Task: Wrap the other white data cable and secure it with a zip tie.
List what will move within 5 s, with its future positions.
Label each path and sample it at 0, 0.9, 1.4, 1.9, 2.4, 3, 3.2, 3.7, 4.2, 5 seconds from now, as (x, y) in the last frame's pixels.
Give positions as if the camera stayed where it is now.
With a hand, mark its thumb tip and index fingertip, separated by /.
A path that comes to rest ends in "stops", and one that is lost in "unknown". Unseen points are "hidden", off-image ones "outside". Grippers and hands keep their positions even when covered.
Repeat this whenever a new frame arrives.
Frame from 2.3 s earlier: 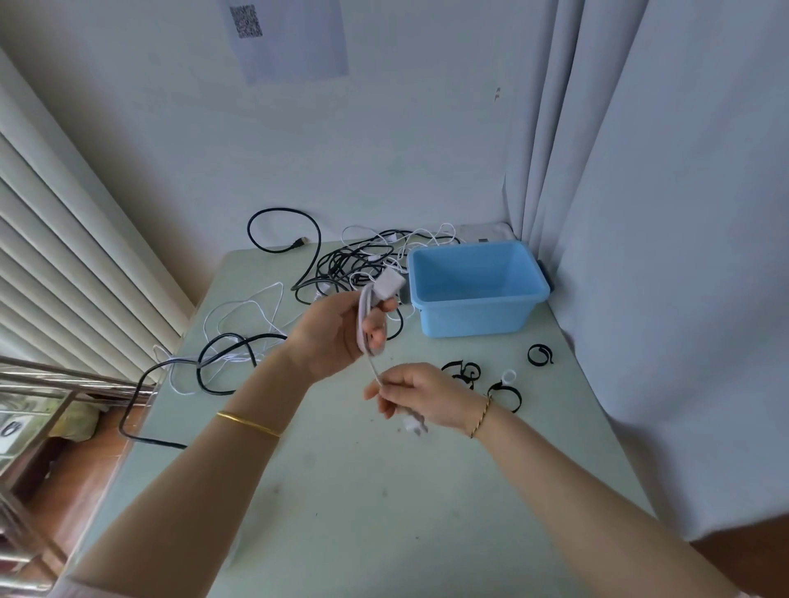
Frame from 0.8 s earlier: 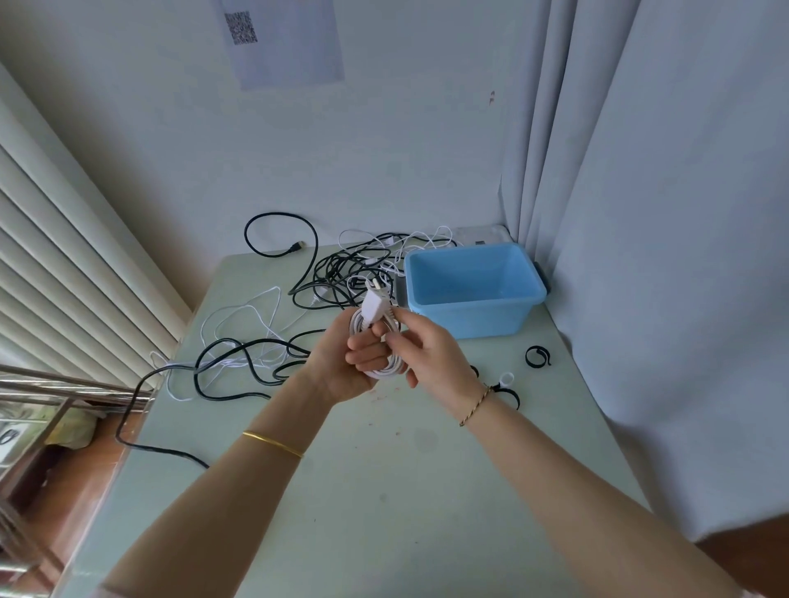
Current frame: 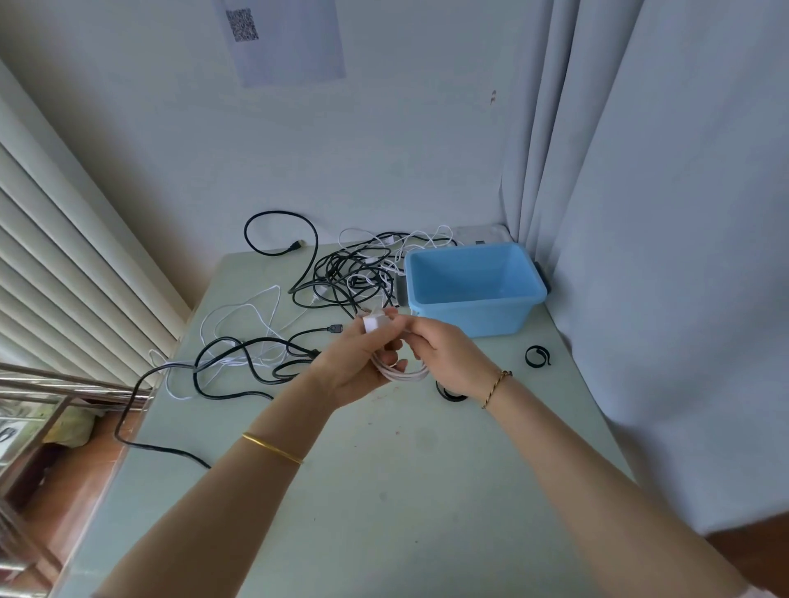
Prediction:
white charger cable: (394, 350) (422, 379) (417, 401) (410, 395) (414, 390) (418, 390) (421, 390) (419, 390) (420, 388) (414, 385)
white cable tie: (507, 377) (507, 377) (507, 377) (507, 377) (507, 377) (507, 377) (507, 377) (507, 377) (507, 377) (498, 363)
small black cable tie: (471, 370) (471, 370) (471, 370) (471, 370) (481, 360) (493, 357) (484, 376) (475, 407) (474, 415) (446, 405)
curled black cable tie: hidden hidden (467, 376) (467, 376) (467, 376) (467, 376) (467, 376) (467, 376) (467, 376) (487, 376)
left hand: (408, 325)/(408, 323) (414, 345)/(418, 360) (412, 369)/(414, 380) (405, 362)/(407, 371) (408, 359)/(411, 367) (412, 357)/(415, 367) (414, 356)/(417, 367) (412, 358)/(415, 368) (414, 354)/(417, 366) (406, 352)/(408, 364)
right hand: (404, 327)/(382, 310) (433, 366)/(423, 363) (427, 390)/(417, 385) (485, 364)/(477, 362) (493, 359)/(491, 359) (495, 371)/(479, 364) (480, 388)/(473, 381) (482, 419)/(487, 403) (472, 423)/(472, 418) (505, 360)/(508, 361)

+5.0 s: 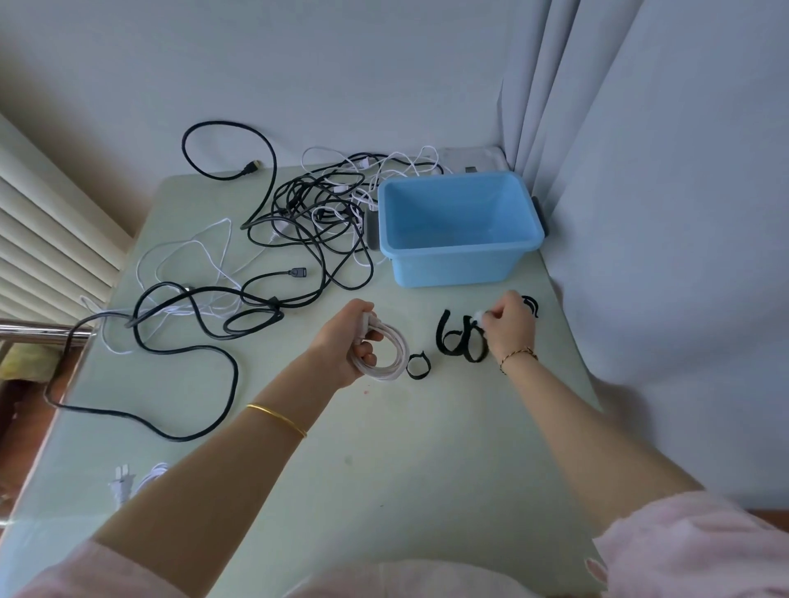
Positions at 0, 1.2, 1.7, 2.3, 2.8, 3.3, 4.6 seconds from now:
white charger cable: (382, 348) (397, 345) (396, 345) (398, 329) (387, 323) (389, 317) (384, 302)
white cable tie: (481, 317) hidden hidden (441, 301) (412, 296) (411, 299) (419, 269)
open black cable tie: (449, 334) (457, 378) (471, 375) (444, 435) stops
curled black cable tie: (467, 335) (473, 363) (482, 375) (474, 373) stops
looped black cable tie: (476, 344) (475, 353) (480, 352) (500, 389) stops
left hand: (374, 309)/(375, 323) (390, 307)/(393, 321) (388, 306)/(390, 322) (392, 269)/(389, 297) (397, 309)/(383, 292) (404, 298)/(387, 273) (361, 298)/(376, 285)
right hand: (488, 313)/(492, 315) (480, 335)/(478, 334) (479, 320)/(478, 332) (438, 302)/(426, 290) (411, 304)/(410, 288) (411, 296)/(405, 289) (429, 267)/(440, 261)

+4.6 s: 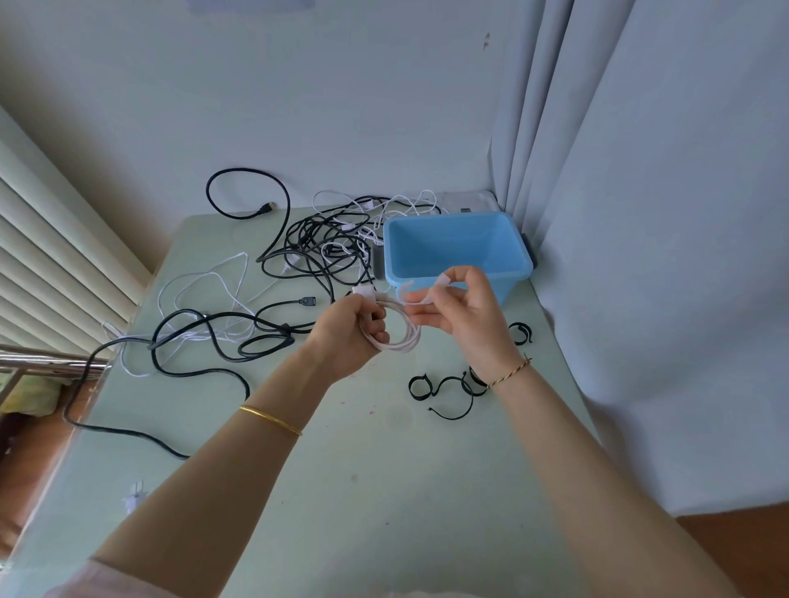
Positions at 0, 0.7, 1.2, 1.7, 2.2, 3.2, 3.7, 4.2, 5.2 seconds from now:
white charger cable: (391, 322) (397, 322) (404, 317) (402, 318) (404, 316) (405, 316) (407, 316) (404, 313) (332, 379)
white cable tie: (423, 290) (416, 307) (429, 295) (420, 303) (427, 303) (425, 297) (429, 279) (413, 293) hidden
left hand: (371, 318)/(384, 306) (389, 315)/(397, 302) (392, 317)/(401, 298) (411, 280)/(404, 293) (409, 290)/(409, 294) (411, 295)/(411, 298) (409, 304)/(409, 294) (402, 296)/(399, 290) (338, 358)/(334, 359)
right hand: (432, 289)/(441, 284) (410, 319)/(421, 314) (417, 301)/(423, 296) (422, 299)/(420, 297) (427, 302)/(427, 295) (427, 291)/(427, 292) (418, 293)/(421, 292) (414, 285)/(413, 286) (340, 348)/(338, 355)

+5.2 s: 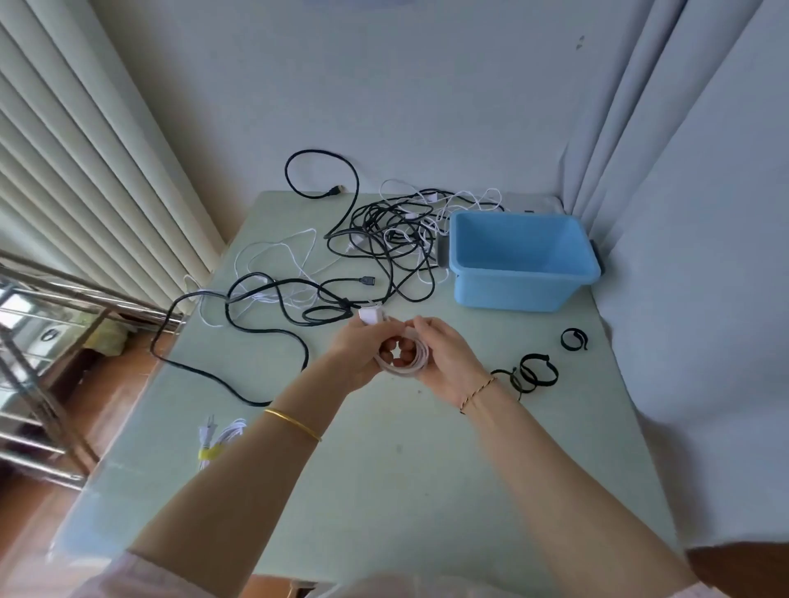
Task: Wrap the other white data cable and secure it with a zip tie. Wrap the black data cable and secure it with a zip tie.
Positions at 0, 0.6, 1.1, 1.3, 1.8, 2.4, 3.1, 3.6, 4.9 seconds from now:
white charger cable: (398, 348) (325, 416) (292, 457) (292, 459) (279, 456) stops
thick black data cable: (253, 318) (253, 318) (253, 318) (253, 318) (253, 318) (254, 299) (287, 302) (329, 240) (365, 227)
left hand: (403, 330)/(401, 330) (331, 401)/(317, 404) (288, 436)/(291, 421) (276, 432)/(291, 416) (226, 409)/(258, 392) (249, 322)/(235, 286) (339, 319)/(349, 310) (260, 240)/(277, 216) (359, 229)/(374, 221)
right hand: (407, 321)/(405, 328) (337, 390)/(338, 400) (309, 454)/(311, 457) (307, 457)/(314, 458) (303, 452)/(300, 461) (356, 340)/(353, 342) (382, 238)/(371, 233) (477, 167)/(460, 148) (372, 242)/(381, 210)

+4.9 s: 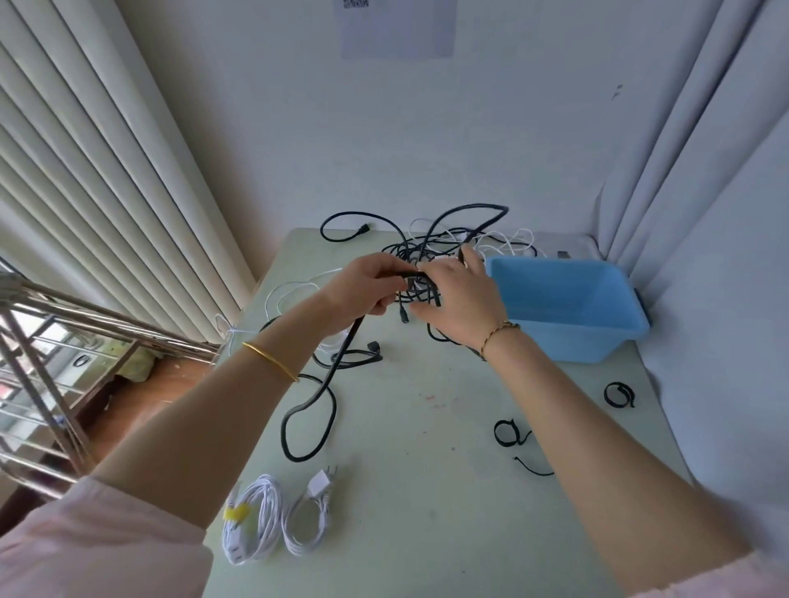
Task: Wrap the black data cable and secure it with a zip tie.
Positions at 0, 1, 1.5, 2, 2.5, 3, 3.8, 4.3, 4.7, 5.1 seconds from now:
thick black data cable: (401, 276) (394, 330) (421, 325) (445, 326) (472, 340) (473, 333) (439, 315) (434, 336) (422, 301) (377, 222)
left hand: (398, 285)/(414, 278) (348, 312)/(344, 320) (418, 235)/(415, 245) (439, 247)/(448, 257) (454, 261)/(473, 258) (429, 234)/(459, 253) (450, 245)/(488, 276) (464, 310)/(476, 328) (440, 282)/(444, 287) (356, 189)/(404, 191)
right hand: (412, 298)/(420, 264) (462, 167)/(447, 165) (412, 271)/(410, 269) (455, 293)/(448, 282) (509, 244)/(492, 248) (485, 248)/(478, 248) (445, 329)/(459, 343) (470, 283)/(468, 290) (450, 257)/(468, 276) (416, 334)/(397, 344)

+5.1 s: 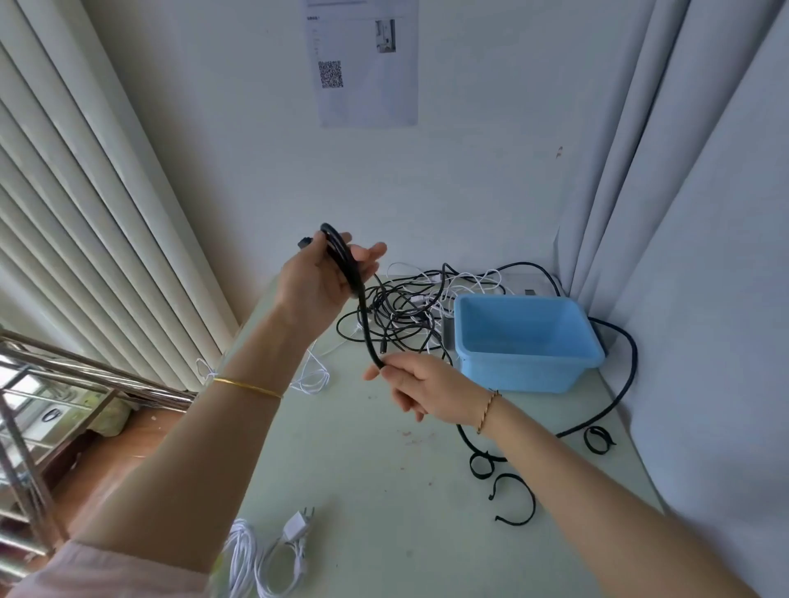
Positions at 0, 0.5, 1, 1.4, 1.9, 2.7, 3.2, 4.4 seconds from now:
thick black data cable: (345, 265) (383, 323) (389, 357) (359, 305) (390, 340) (406, 357) (399, 363) (393, 327)
left hand: (327, 238)/(368, 239) (399, 293)/(432, 319) (399, 324)/(413, 340) (346, 278)/(386, 281) (393, 296)/(431, 320) (412, 331)/(442, 374) (412, 330)/(434, 372) (400, 291)/(418, 319)
right hand: (383, 365)/(367, 375) (413, 330)/(421, 338) (429, 308)/(429, 292) (392, 320)/(386, 300) (446, 338)/(427, 343) (472, 295)/(464, 305) (456, 312)/(449, 317) (420, 345)/(412, 337)

